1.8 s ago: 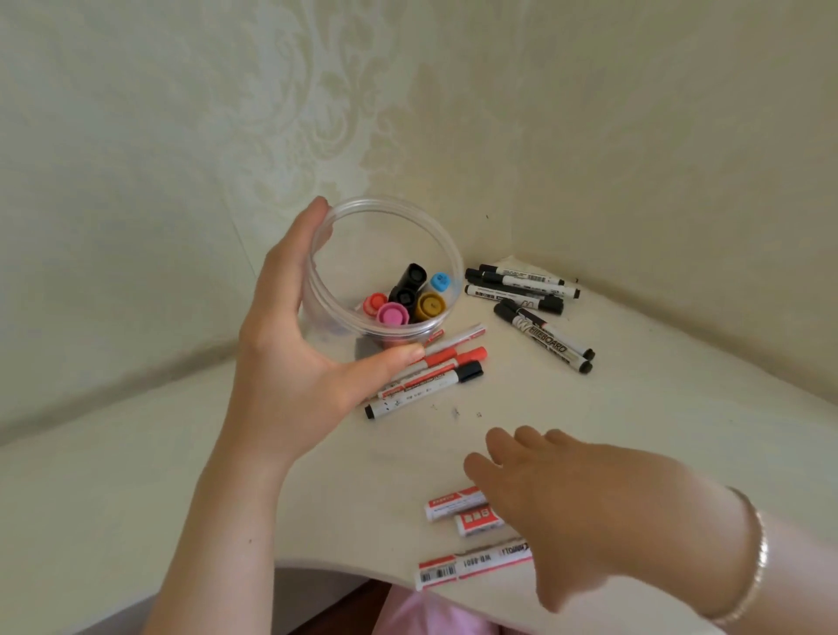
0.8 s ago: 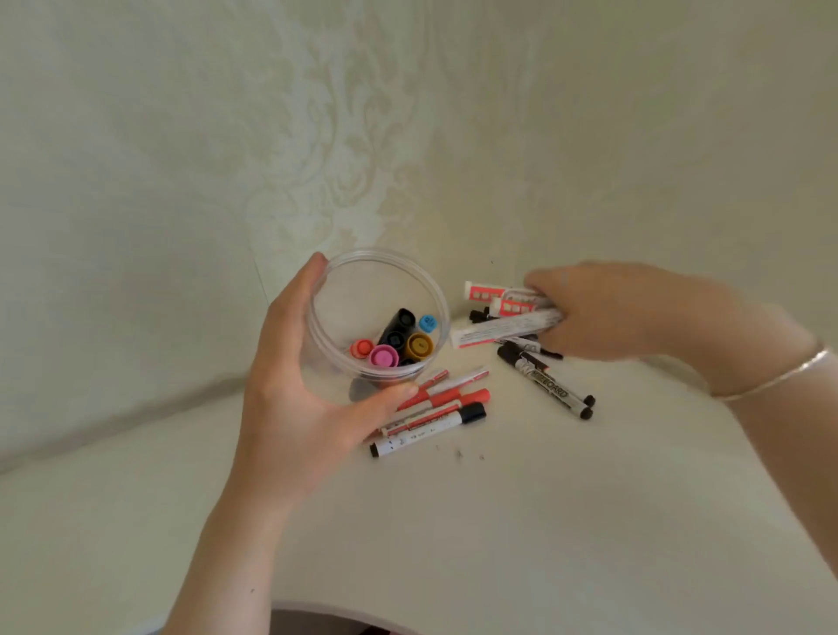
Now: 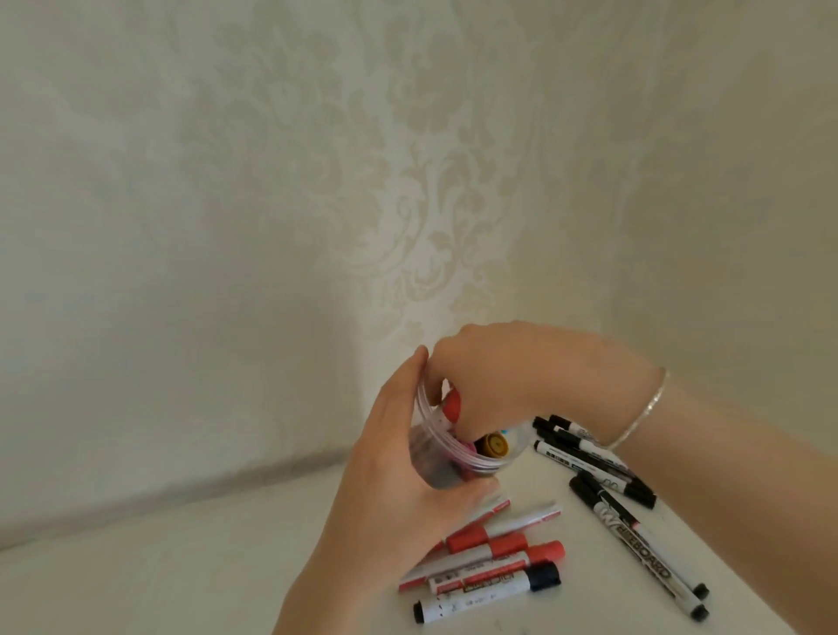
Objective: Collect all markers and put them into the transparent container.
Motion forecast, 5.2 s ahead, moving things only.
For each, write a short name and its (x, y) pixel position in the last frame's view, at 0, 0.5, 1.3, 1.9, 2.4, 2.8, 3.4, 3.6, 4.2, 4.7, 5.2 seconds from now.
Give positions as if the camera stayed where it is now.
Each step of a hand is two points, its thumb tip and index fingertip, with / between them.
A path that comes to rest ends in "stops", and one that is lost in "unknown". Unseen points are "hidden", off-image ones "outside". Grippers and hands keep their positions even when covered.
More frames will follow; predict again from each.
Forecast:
transparent plastic container: (461, 435) (445, 407) (408, 405) (407, 404) (399, 397) (413, 405) (415, 405) (409, 411) (373, 396) (380, 401) (384, 416)
bunch of three red markers: (448, 412) (414, 421) hidden hidden hidden hidden hidden hidden hidden hidden hidden
pair of red-capped markers: (491, 524) (491, 524) (491, 524) (447, 511) (516, 286) (419, 341) (406, 394) (381, 413) hidden hidden hidden
pair of blue-capped markers: (452, 445) (452, 445) (452, 445) (452, 445) (452, 445) (452, 445) (452, 445) (452, 445) (417, 462) (481, 268) (380, 367)
left hand: (501, 492)/(438, 355) (473, 473)/(424, 342) (427, 467)/(400, 369) (436, 456)/(398, 357) (419, 453)/(383, 351) (451, 447)/(392, 339) (441, 455)/(389, 349) (437, 460)/(388, 354) (412, 451)/(343, 353) (413, 459)/(350, 357) (417, 469)/(357, 362)
right hand: (452, 415)/(426, 394) (431, 393)/(419, 378) (486, 517)/(440, 500) (472, 503)/(443, 490) (499, 298)/(507, 296) (393, 363)/(387, 345) (384, 364)/(385, 377) (381, 405)/(375, 402) (429, 456)/(415, 442) (453, 259)/(466, 280) (354, 394)/(363, 383)

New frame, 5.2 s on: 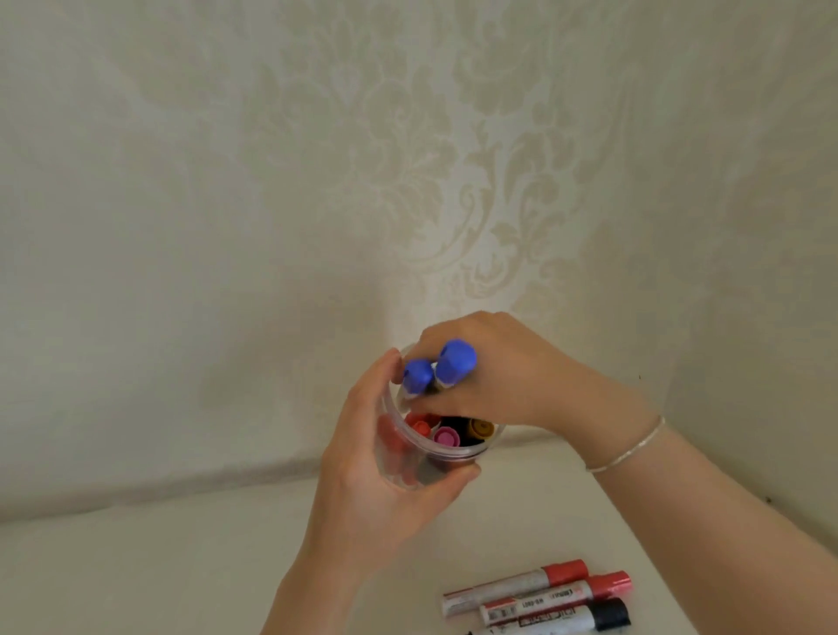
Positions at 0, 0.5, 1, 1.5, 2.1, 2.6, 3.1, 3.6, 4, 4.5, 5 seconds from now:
transparent plastic container: (437, 426) (453, 420) (462, 432) (462, 427) (467, 411) (468, 425) (503, 458) (494, 449) (518, 457) (517, 458) (532, 468)
pair of blue-capped markers: (435, 373) (426, 387) (424, 401) hidden hidden (422, 411) (457, 440) hidden hidden hidden hidden
bunch of two red markers and one black marker: (538, 604) (538, 604) (538, 604) (538, 604) (538, 604) (538, 604) (541, 604) (671, 406) (547, 432) (527, 444) (515, 435)
left hand: (471, 488)/(411, 365) (492, 472)/(420, 352) (497, 485)/(437, 364) (498, 480)/(446, 381) (500, 472)/(443, 406) (505, 492)/(437, 420) (535, 531)/(476, 454) (520, 517)/(469, 445) (546, 522)/(491, 448) (549, 527)/(493, 444) (561, 537)/(510, 441)
right hand: (406, 400)/(415, 389) (415, 406)/(402, 404) (443, 407)/(417, 408) (450, 413)/(422, 385) (514, 328)/(488, 343) outside/(517, 550) (568, 621)/(542, 569) (675, 439)/(665, 430) (551, 419)/(565, 419) (559, 418)/(558, 420) (527, 425)/(529, 415)

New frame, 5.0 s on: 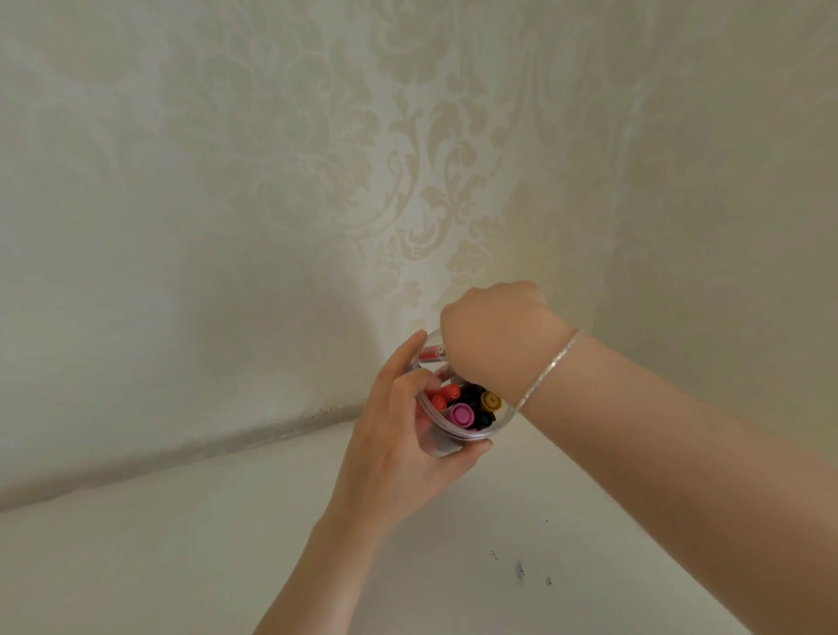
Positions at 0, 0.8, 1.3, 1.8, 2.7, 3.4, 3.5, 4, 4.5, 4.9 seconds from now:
transparent plastic container: (461, 391) (443, 375) (457, 375) (578, 364) (564, 365) (576, 360) (577, 363) (576, 363) (557, 341) (557, 327)
pair of blue-capped markers: hidden hidden hidden (538, 356) (534, 343) (551, 334) (556, 338) (552, 338) (533, 321) (526, 312)
bunch of two red markers and one black marker: (440, 360) (451, 375) (443, 354) (580, 346) hidden hidden hidden hidden hidden hidden
pair of thick black whiteboard markers: (633, 484) (633, 484) (633, 484) (633, 484) (633, 484) (633, 484) (633, 484) (635, 485) (661, 367) (664, 187)
left hand: (489, 445)/(439, 369) (475, 426)/(432, 355) (488, 421)/(438, 358) (610, 409)/(563, 341) (570, 423)/(568, 311) (580, 423)/(577, 311) (579, 426)/(577, 312) (569, 427)/(574, 312) (573, 400)/(556, 295) (579, 389)/(543, 280)
right hand: (454, 355)/(457, 349) (469, 406)/(429, 352) (421, 329)/(433, 307) (578, 325)/(561, 325) (564, 343)/(542, 334) (604, 337)/(582, 330) (611, 344)/(579, 349) (625, 484)/(636, 462) (617, 372)/(625, 383) (624, 178)/(616, 203)

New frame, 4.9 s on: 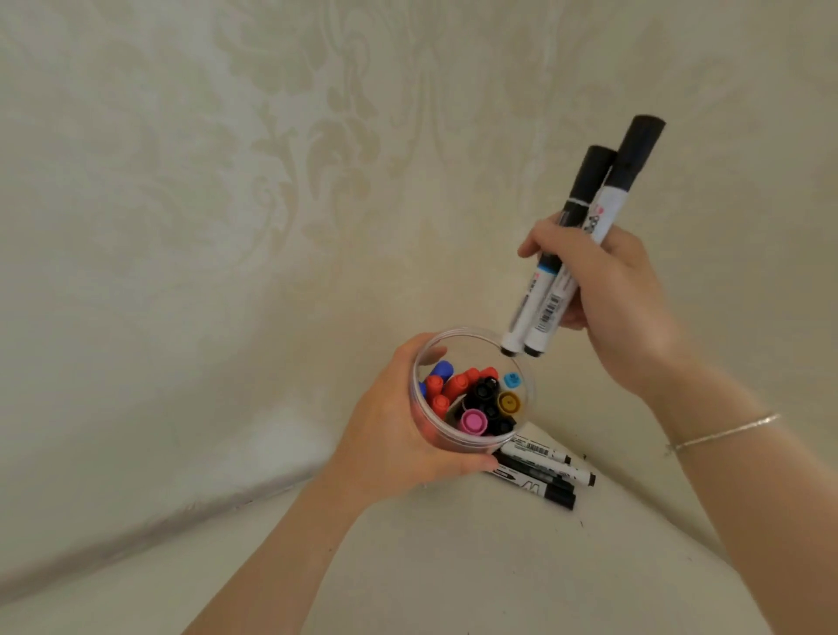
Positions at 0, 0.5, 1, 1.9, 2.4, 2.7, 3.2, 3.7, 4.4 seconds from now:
transparent plastic container: (470, 394) (466, 382) (462, 375) (457, 389) (449, 380) (454, 384) (455, 386) (466, 394) (467, 402)
pair of blue-capped markers: (433, 377) (428, 366) (422, 370) (416, 388) (407, 381) (414, 392) (414, 395) (423, 409) (423, 415)
pair of thick black whiteboard markers: (579, 242) (489, 316) (469, 330) (444, 351) (433, 341) (436, 358) (425, 368) hidden hidden
left hand: (498, 471)/(452, 337) (511, 451)/(438, 322) (513, 443)/(437, 320) (505, 439)/(429, 335) (497, 431)/(416, 330) (498, 434)/(423, 333) (498, 440)/(425, 335) (512, 452)/(433, 335) (504, 449)/(429, 341)
right hand: (534, 227)/(528, 256) (446, 331)/(436, 304) (439, 307)/(467, 279) (439, 367)/(445, 317) (427, 359)/(452, 307) (440, 373)/(425, 362) (422, 348)/(404, 354) (453, 347)/(439, 335) (455, 376)/(441, 347)

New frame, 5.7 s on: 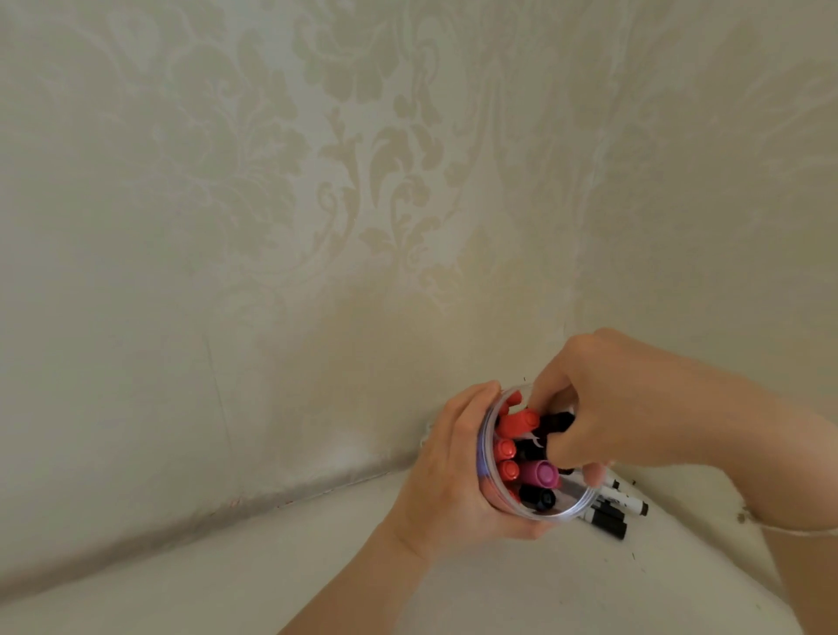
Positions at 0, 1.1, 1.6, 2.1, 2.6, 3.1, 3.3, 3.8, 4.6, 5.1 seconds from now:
transparent plastic container: (538, 453) (517, 430) (519, 434) (517, 434) (538, 448) (527, 435) (523, 432) (513, 427) (499, 424) (496, 420)
pair of blue-capped markers: (484, 460) (468, 445) (470, 450) (467, 451) (490, 456) (474, 442) (468, 438) (461, 435) (449, 429) (448, 423)
pair of white markers with black caps: (592, 513) (592, 513) (592, 513) (592, 513) (592, 513) (592, 513) (579, 500) (572, 478) (617, 304) (569, 292)
left hand: (552, 512)/(492, 383) (546, 491)/(477, 363) (552, 485)/(478, 364) (546, 488)/(474, 365) (550, 497)/(498, 367) (549, 505)/(499, 368) (549, 503)/(501, 368) (542, 502)/(496, 365) (523, 500)/(481, 365) (525, 487)/(481, 361)
right hand: (552, 443)/(540, 446) (527, 387)/(509, 371) (518, 411)/(456, 387) (506, 427)/(457, 392) (551, 416)/(497, 405) (544, 460)/(549, 419) (562, 516)/(554, 462) (565, 477)/(556, 458) (566, 340)/(547, 344) (513, 309)/(496, 309)

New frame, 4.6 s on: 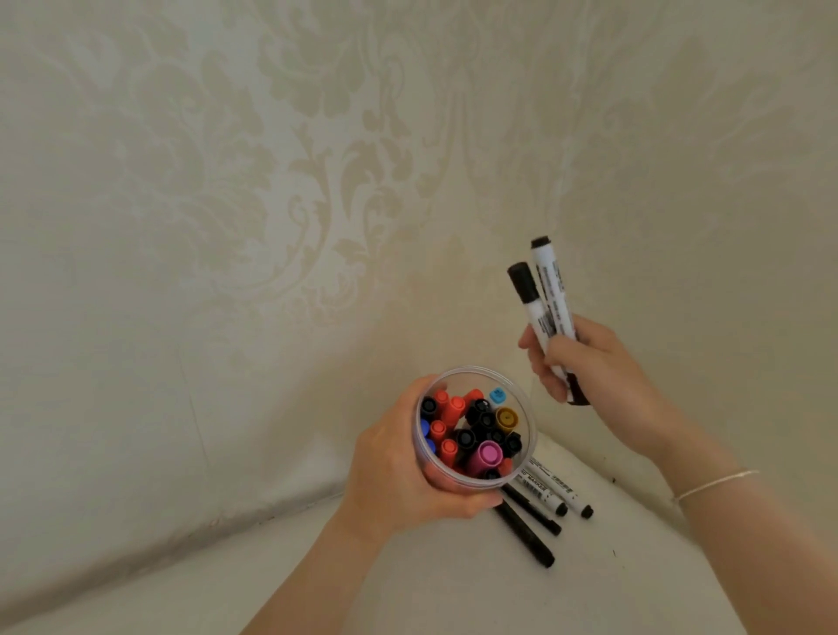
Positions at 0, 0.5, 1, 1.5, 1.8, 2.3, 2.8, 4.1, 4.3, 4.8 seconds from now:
transparent plastic container: (475, 429) (473, 426) (474, 424) (473, 426) (473, 423) (478, 427) (486, 436) (501, 445) (496, 444) (487, 432)
pair of blue-capped markers: (427, 436) (426, 430) (427, 428) (426, 431) (425, 430) (428, 437) (435, 445) (451, 448) (447, 446) (439, 438)
pair of white markers with black caps: (549, 316) (499, 307) (470, 308) (435, 344) (438, 351) (449, 345) (446, 366) (471, 380) (464, 390) (565, 243)
left hand: (501, 503)/(456, 372) (503, 490)/(456, 367) (504, 489)/(450, 370) (507, 489)/(458, 368) (506, 490)/(450, 368) (506, 494)/(457, 370) (511, 506)/(464, 375) (523, 511)/(483, 380) (521, 509)/(475, 384) (511, 503)/(456, 376)
right hand: (538, 344)/(520, 348) (484, 316)/(468, 316) (473, 311)/(462, 306) (430, 349)/(450, 360) (462, 343)/(467, 331) (482, 365)/(496, 359) (471, 391)/(475, 378) (485, 409)/(482, 415) (481, 405)/(469, 414) (518, 289)/(510, 303)

